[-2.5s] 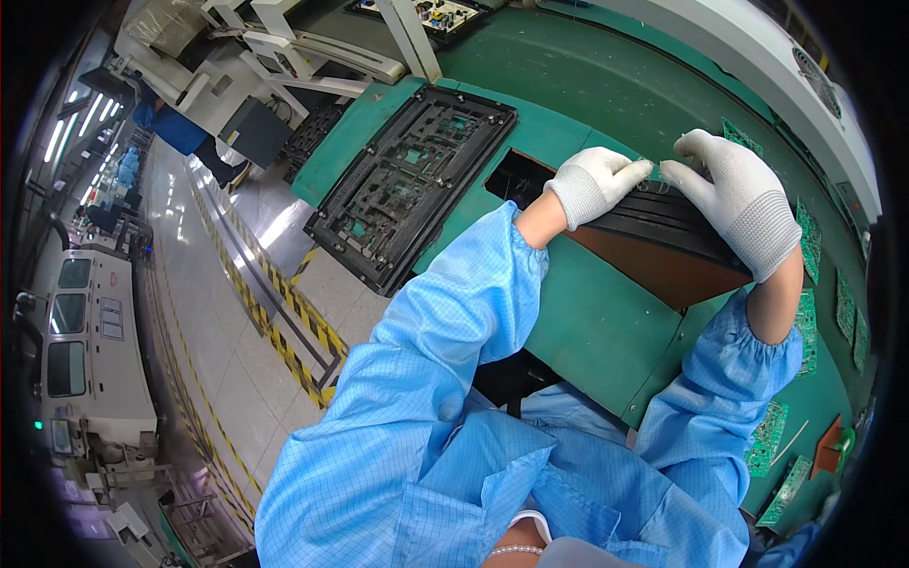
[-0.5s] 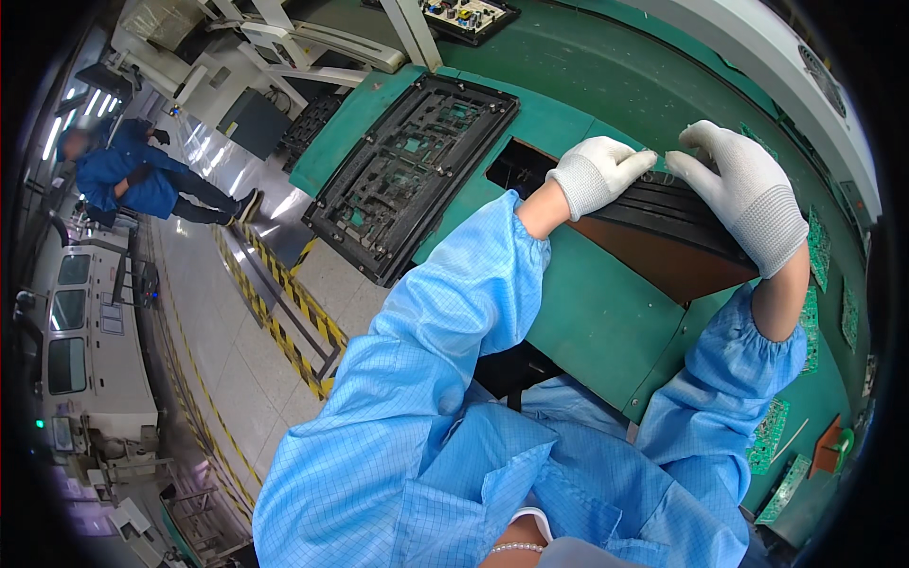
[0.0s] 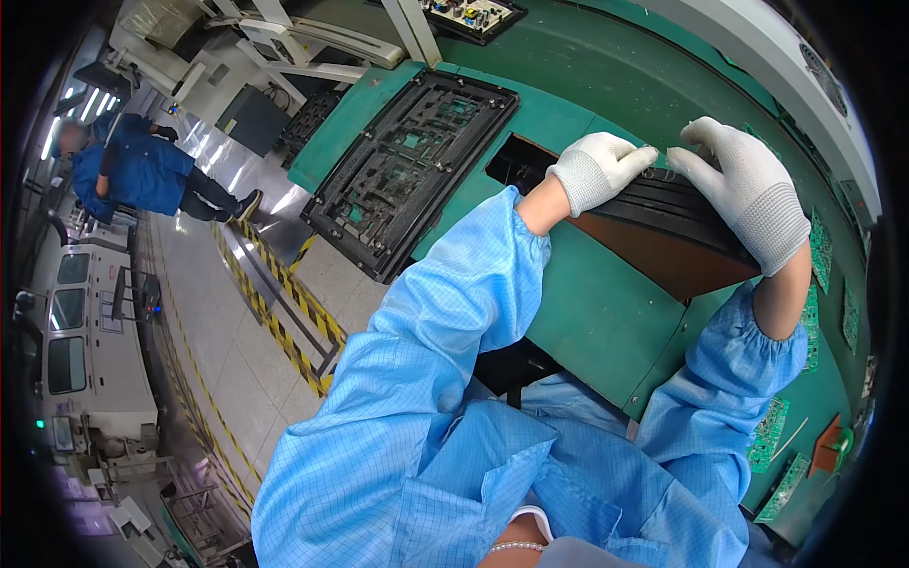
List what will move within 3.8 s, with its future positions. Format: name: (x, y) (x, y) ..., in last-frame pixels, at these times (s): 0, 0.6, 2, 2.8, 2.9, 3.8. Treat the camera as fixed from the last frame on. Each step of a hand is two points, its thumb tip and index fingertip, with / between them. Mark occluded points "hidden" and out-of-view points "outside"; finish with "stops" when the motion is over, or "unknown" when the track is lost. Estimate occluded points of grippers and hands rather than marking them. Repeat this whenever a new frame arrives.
black solder pallet: (470, 16) (470, 16) (525, 35) (427, 113) (404, 142) (397, 156)
green and cream circuit board: (450, 9) (450, 9) (496, 18) (407, 137) (381, 172) (363, 191)
green and cream circuit board: (484, 17) (484, 17) (552, 45) (469, 60) (438, 95) (434, 111)
left hand: (655, 157)/(633, 172) (652, 153)/(630, 177) (544, 61)/(537, 58) (318, 147)/(326, 123) (291, 165)/(297, 149) (327, 153)/(317, 162)
right hand: (677, 154)/(695, 144) (674, 154)/(692, 144) (681, 180)/(701, 169) (671, 151)/(686, 137) stops

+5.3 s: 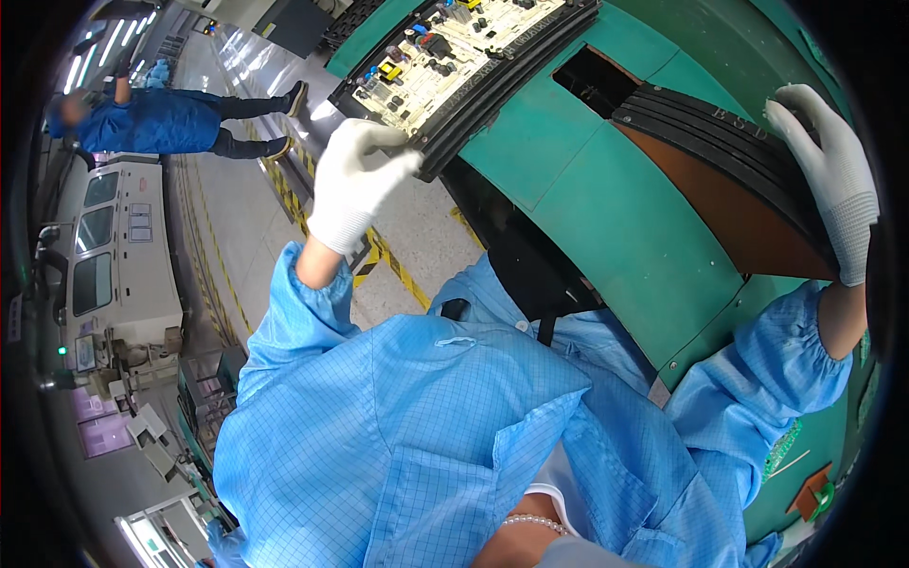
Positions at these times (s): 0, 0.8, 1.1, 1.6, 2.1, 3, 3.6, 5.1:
left hand: (412, 165)/(395, 139) (374, 132)/(366, 118) (336, 84)/(327, 63) (367, 26)/(365, 11) (407, 20)/(405, 7) (539, 37)/(511, 7) outside outside
right hand: (772, 106)/(783, 104) (774, 109)/(781, 105) (770, 107)/(780, 105) (771, 107)/(782, 104) (771, 108)/(782, 102) (788, 121)/(797, 116) (774, 116)/(784, 110) (763, 100)/(773, 97)

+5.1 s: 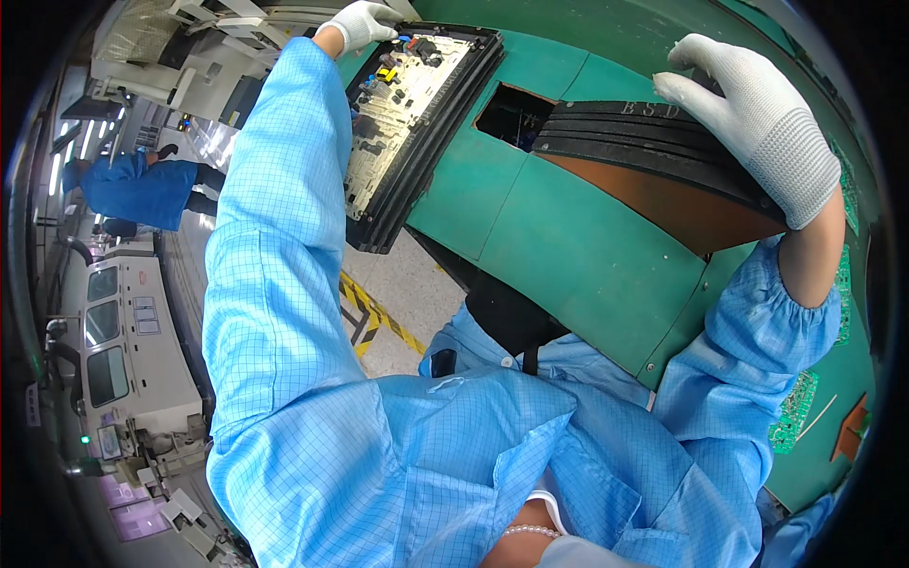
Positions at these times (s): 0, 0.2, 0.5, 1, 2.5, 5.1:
green and cream circuit board: (375, 148) (375, 148) (375, 148) (375, 148) (267, 172) (583, 96)
green and cream circuit board: (422, 71) (422, 71) (422, 71) (422, 71) outside (713, 74)
left hand: (391, 36)/(395, 20) (394, 36)/(396, 21) (399, 29)/(397, 21) (384, 66)/(371, 62) (313, 37)/(336, 14) (644, 85)/(651, 49)
right hand: (655, 77)/(673, 65) (653, 75)/(671, 63) (656, 73)/(673, 62) (657, 78)/(676, 68) (682, 68)/(683, 15) unknown

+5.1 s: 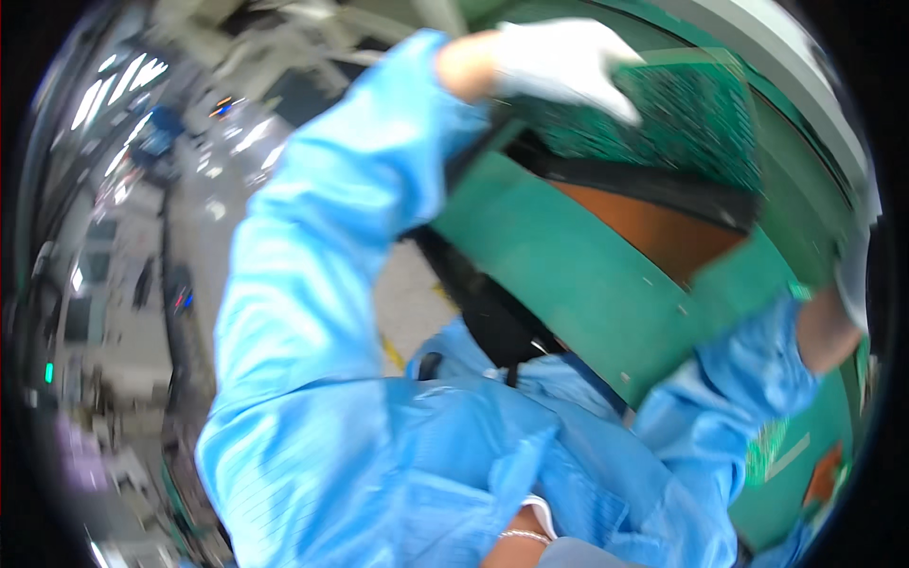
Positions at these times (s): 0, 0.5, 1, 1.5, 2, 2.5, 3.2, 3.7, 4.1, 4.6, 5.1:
green and cream circuit board: (582, 125) (596, 151) (548, 136) outside (542, 87) (575, 104) (541, 166) (561, 16) (582, 84) (590, 83) (638, 78)
green and cream circuit board: (689, 121) (682, 136) (640, 95) (460, 153) (670, 111) (688, 120) (740, 250) hidden (768, 151) (754, 143) (754, 143)
left hand: (633, 127)/(645, 102) (624, 141)/(633, 119) (523, 176)/(525, 131) (396, 24)/outside (522, 202)/(534, 195) (526, 221)/(538, 211) (512, 197)/(480, 84) (529, 4)/outside (544, 69)/(560, 66) (549, 64)/(570, 65) (540, 63)/(579, 83)

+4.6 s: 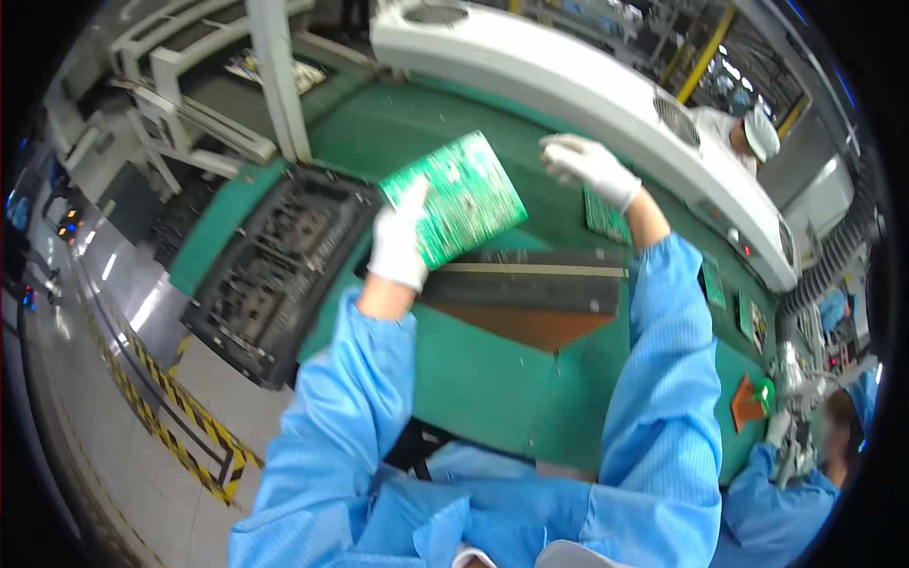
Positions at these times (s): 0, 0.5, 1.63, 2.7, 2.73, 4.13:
green and cream circuit board: (457, 199) (501, 182) (552, 177) stops
left hand: (415, 181)/(433, 175) (406, 180)/(438, 191) (471, 234)/(466, 226) (479, 237)/(475, 239) stops
right hand: (548, 152)/(541, 147) (524, 146)/(520, 155) (620, 194)/(598, 170) (532, 231)/(546, 209) (535, 230)/(548, 208) (539, 223)/(550, 202)

